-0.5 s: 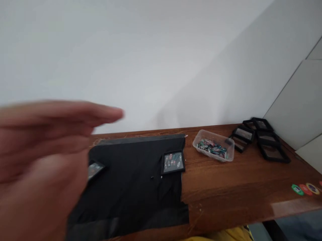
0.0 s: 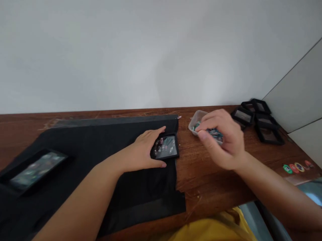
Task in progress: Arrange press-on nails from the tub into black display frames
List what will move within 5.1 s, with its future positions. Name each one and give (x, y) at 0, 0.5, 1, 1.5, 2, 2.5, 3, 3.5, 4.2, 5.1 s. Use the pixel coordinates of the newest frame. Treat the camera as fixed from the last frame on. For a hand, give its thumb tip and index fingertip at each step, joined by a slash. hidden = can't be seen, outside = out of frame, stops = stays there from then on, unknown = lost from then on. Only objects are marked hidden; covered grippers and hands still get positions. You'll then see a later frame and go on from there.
black display frame filled with nails: (166, 147) (162, 136) (162, 132) (141, 120) (103, 119) (86, 123) (70, 129) (37, 160) stops
left hand: (163, 162)/(166, 128) (167, 150)/(161, 117) (165, 145)/(155, 114) (151, 130)/(130, 105) (123, 122)/(90, 107) (111, 123)/(70, 111) (100, 119)/(58, 116) (75, 140)/(21, 122) (175, 141)/(174, 129) (160, 154)/(160, 148)
right hand: (200, 132)/(198, 137) (168, 158)/(167, 145) (178, 157)/(175, 140) (180, 157)/(175, 145) (179, 158)/(175, 147) (179, 159)/(174, 149) (179, 159)/(174, 148) (179, 159)/(173, 148) (238, 117)/(241, 111) (231, 120)/(245, 109)

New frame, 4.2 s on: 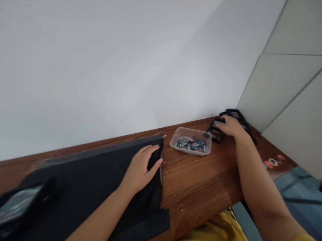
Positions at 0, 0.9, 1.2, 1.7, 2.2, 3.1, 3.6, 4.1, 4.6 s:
empty hinged black display frame: (220, 125) (219, 124) (219, 124) (221, 123) (221, 110) (164, 162) (170, 165) (169, 164) (169, 167)
left hand: (159, 159)/(159, 148) (146, 176)/(147, 169) (147, 174)/(148, 171) (146, 175)/(147, 172) (147, 174)/(150, 163) (165, 173)/(162, 146) (155, 167)/(162, 143) (157, 164)/(163, 145) (160, 171)/(159, 156)
right hand: (217, 126)/(219, 120) (214, 129)/(224, 117) (214, 126)/(224, 116) (217, 125)/(227, 118) (218, 109)/(221, 103) (161, 168)/(169, 142) (166, 150)/(170, 147) (168, 148)/(170, 147) (166, 152)/(169, 150)

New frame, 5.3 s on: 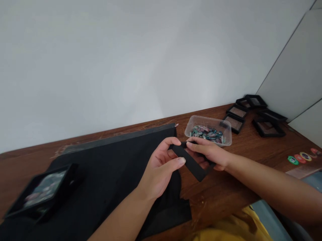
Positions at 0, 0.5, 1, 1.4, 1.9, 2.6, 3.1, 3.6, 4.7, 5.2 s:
empty hinged black display frame: (194, 159) (192, 161) (186, 161) (191, 162) (192, 164) (193, 163) (179, 164) (152, 133) (144, 140) (155, 145)
left hand: (186, 158)/(180, 146) (192, 161)/(182, 147) (186, 159)/(182, 142) (189, 162)/(187, 136) (169, 172)/(172, 165) (179, 167)/(183, 147) (180, 163)/(163, 162) (148, 131)/(143, 141) (144, 140)/(135, 146) (154, 145)/(147, 142)
right hand: (182, 144)/(188, 148) (180, 146)/(186, 149) (190, 165)/(177, 148) (186, 176)/(177, 148) (203, 152)/(189, 134) (201, 151)/(188, 138) (208, 168)/(182, 138) (198, 165)/(184, 133) (203, 128)/(208, 140) (202, 136)/(203, 138)

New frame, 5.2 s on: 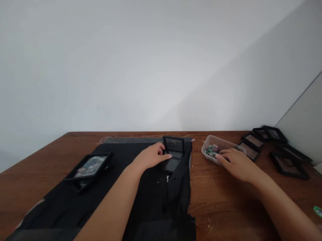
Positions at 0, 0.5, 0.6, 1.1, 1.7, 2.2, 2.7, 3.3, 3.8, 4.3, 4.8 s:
empty hinged black display frame: (173, 155) (176, 154) (175, 154) (182, 148) stops
cream press-on nail: hidden hidden hidden (213, 144) (201, 157) (200, 159) (200, 159) (200, 158) (201, 160) (198, 158) (186, 151)
left hand: (171, 154)/(165, 150) (175, 151)/(167, 149) (175, 151)/(166, 150) (177, 142)/(167, 130) (197, 163)/(198, 142) (196, 163)/(204, 154) (196, 162)/(202, 156) (195, 161)/(200, 157) (195, 162)/(200, 158) (194, 160)/(198, 156) (184, 154)/(185, 149)
right hand: (216, 156)/(216, 159) (217, 156)/(215, 156) (217, 155)/(215, 152) (214, 159)/(210, 147) (217, 173)/(199, 163) (213, 169)/(197, 165) (212, 171)/(197, 165) (210, 171)/(197, 165) (213, 173)/(199, 164) (215, 174)/(198, 163) (207, 171)/(200, 161)

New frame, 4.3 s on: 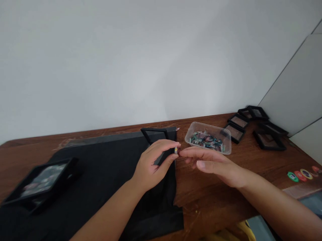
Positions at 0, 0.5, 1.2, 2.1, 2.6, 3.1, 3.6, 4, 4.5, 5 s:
cream press-on nail: (176, 151) (165, 144) hidden hidden hidden hidden (153, 151) stops
dark pink press-on nail: hidden (182, 148) (181, 164) (187, 171) (189, 163) (187, 164) (183, 164) (184, 163) (185, 167) (184, 163)
left hand: (175, 152)/(179, 146) (164, 146)/(166, 140) (152, 151)/(147, 156) (150, 150)/(148, 155) (160, 151)/(162, 151) (182, 163)/(181, 165) (179, 160)/(181, 166) (179, 159)/(182, 164) stops
right hand: (194, 166)/(178, 156) (188, 163)/(180, 152) (182, 180)/(181, 172) (183, 176)/(193, 175) (185, 168)/(190, 167) (190, 165)/(185, 166) (187, 166)/(182, 166) (187, 165)/(181, 166) (184, 171)/(181, 168) (184, 167)/(181, 165)

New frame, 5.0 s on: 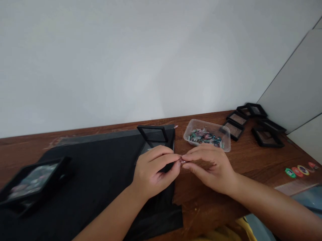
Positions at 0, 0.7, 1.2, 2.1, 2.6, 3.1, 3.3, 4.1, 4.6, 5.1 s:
dark pink press-on nail: (183, 161) (183, 163) (184, 161) (182, 165) (177, 158) stops
left hand: (178, 156)/(181, 160) (179, 157)/(184, 160) (154, 149)/(154, 149) (148, 148)/(148, 151) (147, 149)/(149, 149) (154, 153)/(153, 151) (153, 159)/(154, 151) (150, 150)/(149, 147) (146, 146)/(144, 143) (135, 180)/(131, 170)
right hand: (183, 166)/(179, 163) (182, 168)/(181, 167) (185, 165)/(176, 160) (185, 163)/(177, 166) (185, 166)/(178, 168) (184, 168)/(179, 170) (183, 169)/(179, 169) (182, 172)/(178, 170) (182, 173)/(178, 171) (182, 174)/(177, 171)

